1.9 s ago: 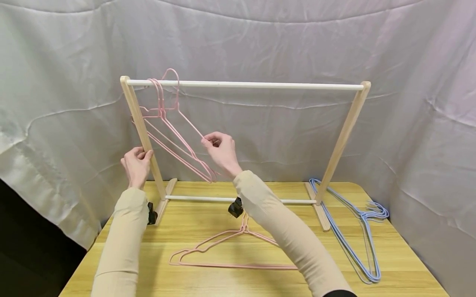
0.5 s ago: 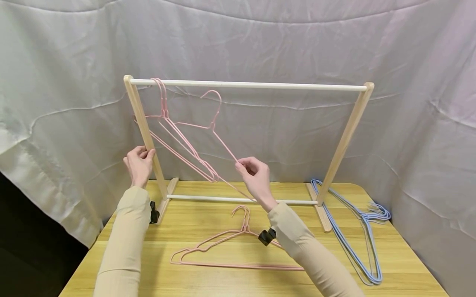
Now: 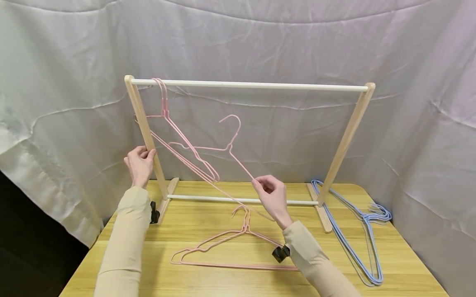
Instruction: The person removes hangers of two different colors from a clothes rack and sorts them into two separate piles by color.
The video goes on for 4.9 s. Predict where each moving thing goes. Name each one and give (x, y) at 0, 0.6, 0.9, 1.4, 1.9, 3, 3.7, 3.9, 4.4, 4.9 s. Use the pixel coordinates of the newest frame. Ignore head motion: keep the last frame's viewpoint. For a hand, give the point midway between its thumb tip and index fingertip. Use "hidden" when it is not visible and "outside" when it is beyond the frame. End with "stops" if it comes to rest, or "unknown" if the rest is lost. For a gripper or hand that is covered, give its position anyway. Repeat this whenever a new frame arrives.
pink wire hanger: (225, 166) (235, 191) (237, 202) (240, 223) (242, 237) (244, 244) stops
right hand: (255, 182) (266, 200) (268, 209) (273, 226) (276, 235) (280, 242) (280, 244) (280, 244) (280, 244) (272, 218)

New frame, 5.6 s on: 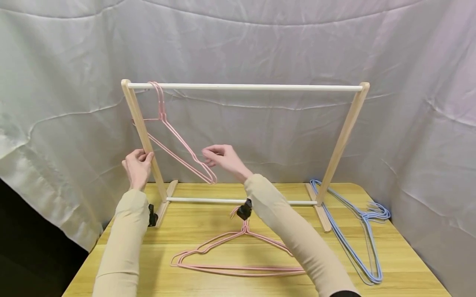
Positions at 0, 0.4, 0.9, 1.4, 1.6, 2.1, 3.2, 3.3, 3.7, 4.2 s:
pink wire hanger: (169, 136) (169, 137) (170, 136) (174, 134) (175, 134) (179, 135) (195, 149) (198, 151) (206, 162) (217, 177)
right hand: (204, 152) (191, 153) (191, 150) (194, 150) (196, 150) (201, 151) (219, 165) (222, 168) (230, 178) (241, 191)

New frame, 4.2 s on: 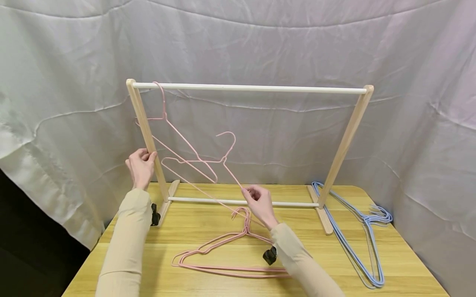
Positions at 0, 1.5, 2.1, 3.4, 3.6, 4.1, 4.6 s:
pink wire hanger: (219, 177) (238, 225) (244, 239) (245, 246) stops
right hand: (243, 192) (267, 230) (274, 241) (279, 249) (279, 248) (275, 238) (243, 181)

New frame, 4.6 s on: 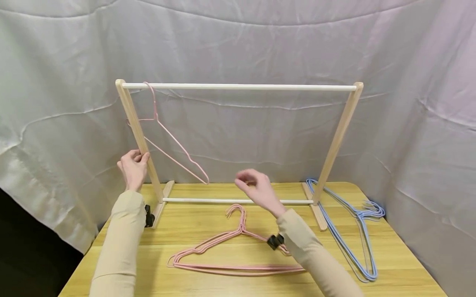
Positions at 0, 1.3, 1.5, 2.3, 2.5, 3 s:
pink wire hanger: (162, 136) (162, 136) (162, 136) (164, 134) (169, 137) (189, 151)
right hand: (236, 180) (183, 151) (183, 151) (189, 155) (194, 158) (215, 172)

